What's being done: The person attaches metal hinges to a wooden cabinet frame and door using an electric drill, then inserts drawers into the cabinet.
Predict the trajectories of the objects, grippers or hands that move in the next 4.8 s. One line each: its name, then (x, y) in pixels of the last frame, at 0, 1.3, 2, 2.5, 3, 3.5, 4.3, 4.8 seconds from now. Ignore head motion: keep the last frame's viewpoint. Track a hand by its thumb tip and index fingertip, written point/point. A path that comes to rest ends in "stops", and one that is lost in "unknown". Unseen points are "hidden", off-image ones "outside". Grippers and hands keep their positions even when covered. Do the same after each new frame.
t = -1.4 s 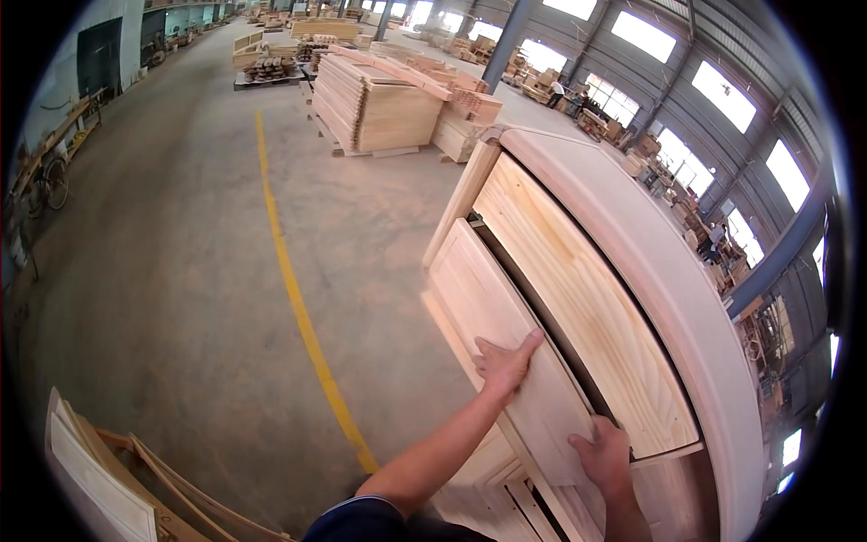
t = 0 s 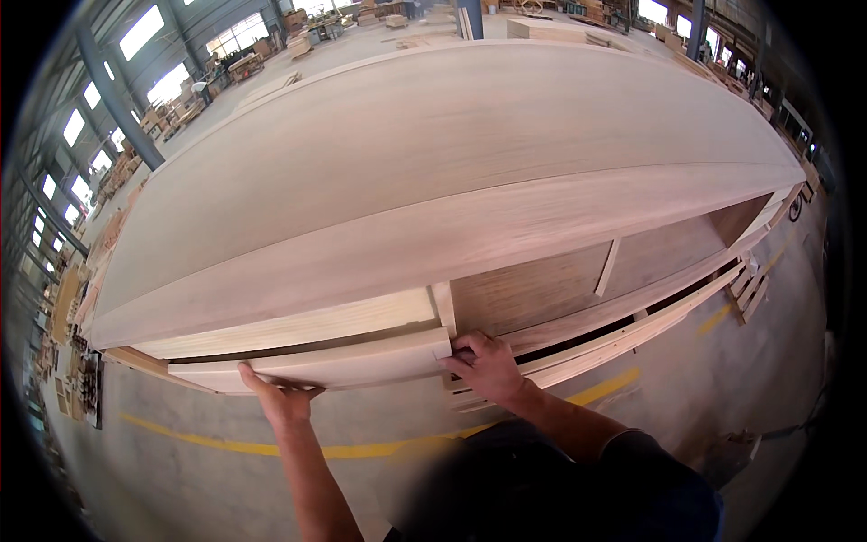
long wooden drawer front panel: (314, 369) (353, 442) outside outside outside stops
left hand: (237, 366)/(270, 357) (362, 422)/(368, 402) outside (725, 442)/(720, 442) (697, 459)/(693, 456) (717, 440)/(714, 436) unknown
right hand: (443, 359)/(460, 349) (503, 422)/(477, 401) outside outside outside outside unknown

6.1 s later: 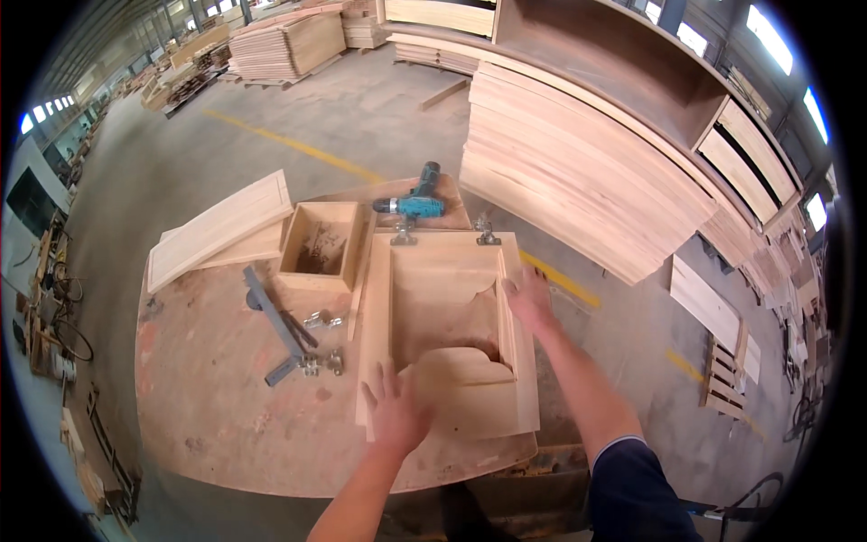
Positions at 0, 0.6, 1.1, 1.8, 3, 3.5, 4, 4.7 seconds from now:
teal cordless drill: (417, 202) (417, 202) (417, 202) (417, 202) (417, 202) (417, 202) (413, 211) (517, 139)
left hand: (430, 407)/(408, 370) (446, 394)/(418, 365) (450, 391)/(419, 364) (446, 392)/(416, 363) (431, 396)/(401, 367) (441, 405)/(412, 377) (455, 384)/(411, 357) (502, 249)/(470, 247)
right hand: (507, 282)/(525, 258) (487, 227)/(494, 209) (489, 210)/(495, 213) (485, 211)/(493, 213) (590, 282)/(584, 276) (461, 212)/(442, 198) (424, 209)/(399, 202) (536, 159)/(503, 148)

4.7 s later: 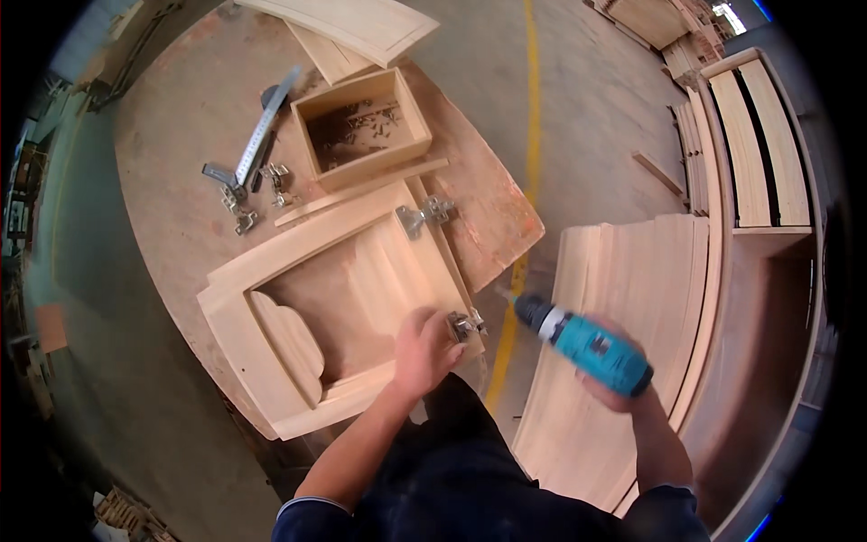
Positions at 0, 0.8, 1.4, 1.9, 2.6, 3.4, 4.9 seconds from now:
teal cordless drill: (593, 348) (515, 377) (508, 370) (508, 375) (499, 234) (489, 221) (489, 221)
metal cabinet hinge: (466, 325) (468, 326) (469, 325) (468, 324) (464, 326) (418, 303) hidden
large bunch of metal hinges: (255, 199) (255, 199) (255, 199) (255, 199) (255, 199) (255, 199) (381, 244)
left hand: (457, 346)/(442, 308) (465, 344)/(454, 309) (461, 346)/(456, 309) (465, 345)/(470, 336) (413, 311)/(419, 307) (435, 303)/(415, 293) (395, 292)/(342, 254)
right hand: (579, 368)/(582, 321) (519, 404)/(516, 353) (512, 403)/(508, 350) (510, 403)/(510, 350) (522, 251)/(507, 201) (425, 219)/(418, 208) (402, 264)/(365, 244)

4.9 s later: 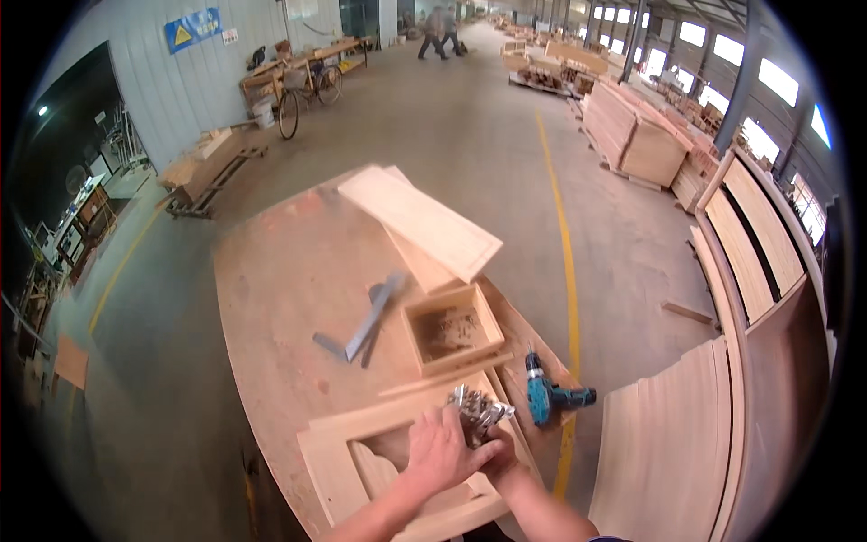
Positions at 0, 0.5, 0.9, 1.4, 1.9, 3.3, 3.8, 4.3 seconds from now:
large bunch of metal hinges: (478, 412) (547, 455) (418, 534) outside outside (85, 374) (71, 307) (85, 255)
left hand: (488, 443)/(449, 418) (419, 370)/(423, 369) outside/(360, 531) outside outside/(218, 541) (80, 380)/(84, 380) (65, 307)/(70, 309) (86, 255)/(90, 256)
right hand: (489, 427)/(459, 414) (560, 468)/(531, 438) outside/(399, 509) outside outside (83, 385)/(86, 385) (69, 317)/(72, 320) (82, 251)/(84, 253)

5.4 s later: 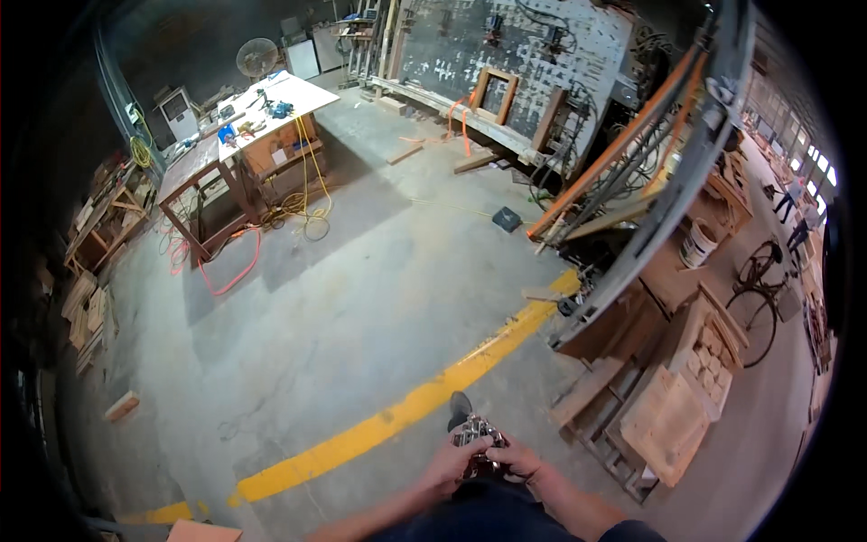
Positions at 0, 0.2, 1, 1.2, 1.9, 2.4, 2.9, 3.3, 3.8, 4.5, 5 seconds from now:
large bunch of metal hinges: (478, 444) (446, 357) (418, 155) (413, 131) (377, 66) (350, 69) (336, 58) (322, 58) (293, 63) (254, 78) (229, 93)
left hand: (487, 438)/(490, 436) (449, 338)/(455, 339) (414, 124)/(416, 130) (408, 104)/(411, 112) (360, 57)/(366, 64) (347, 57)/(342, 63) (328, 58)/(328, 63) (316, 52)/(315, 53) (291, 67)/(291, 68) (254, 77)/(250, 82) (230, 92)/(228, 97)
right hand: (483, 459)/(472, 429) (451, 335)/(440, 322) (414, 134)/(412, 136) (413, 111)/(404, 118) (380, 50)/(369, 56) (349, 56)/(344, 61) (335, 50)/(330, 56) (322, 52)/(318, 55) (290, 60)/(287, 62) (250, 75)/(249, 77) (225, 90)/(225, 92)

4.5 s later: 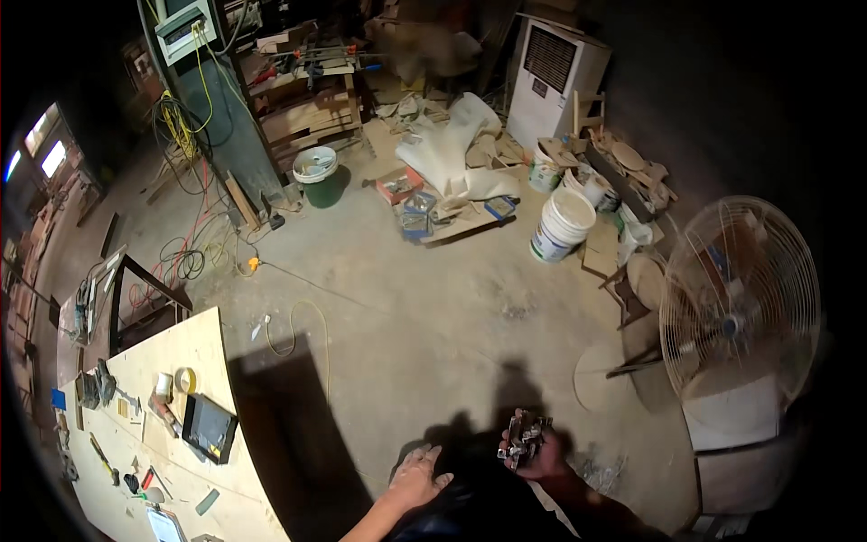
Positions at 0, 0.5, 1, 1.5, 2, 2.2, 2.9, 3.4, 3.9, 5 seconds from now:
large bunch of metal hinges: (523, 438) (473, 287) (450, 207) (430, 152) (417, 140) stops
small blue cardboard box: (415, 225) (415, 225) (415, 225) (415, 225) (420, 220) (418, 223) (414, 211) (412, 201) (411, 191) (411, 191)
left hand: (451, 475)/(436, 446) (423, 311)/(411, 299) (417, 208)/(411, 214) (416, 201)/(411, 202) (425, 215)/(422, 218) (430, 215)/(427, 219) (425, 206)/(421, 209) (407, 197)/(410, 200) stops
right hand: (542, 421)/(519, 418) (478, 255)/(458, 262) (452, 181)/(437, 188) (430, 130)/(419, 133) (423, 188)/(422, 193) (419, 198)/(420, 201) (403, 191)/(407, 190) (407, 198)/(408, 199) (416, 190)/(419, 190) (407, 189)/(409, 190)

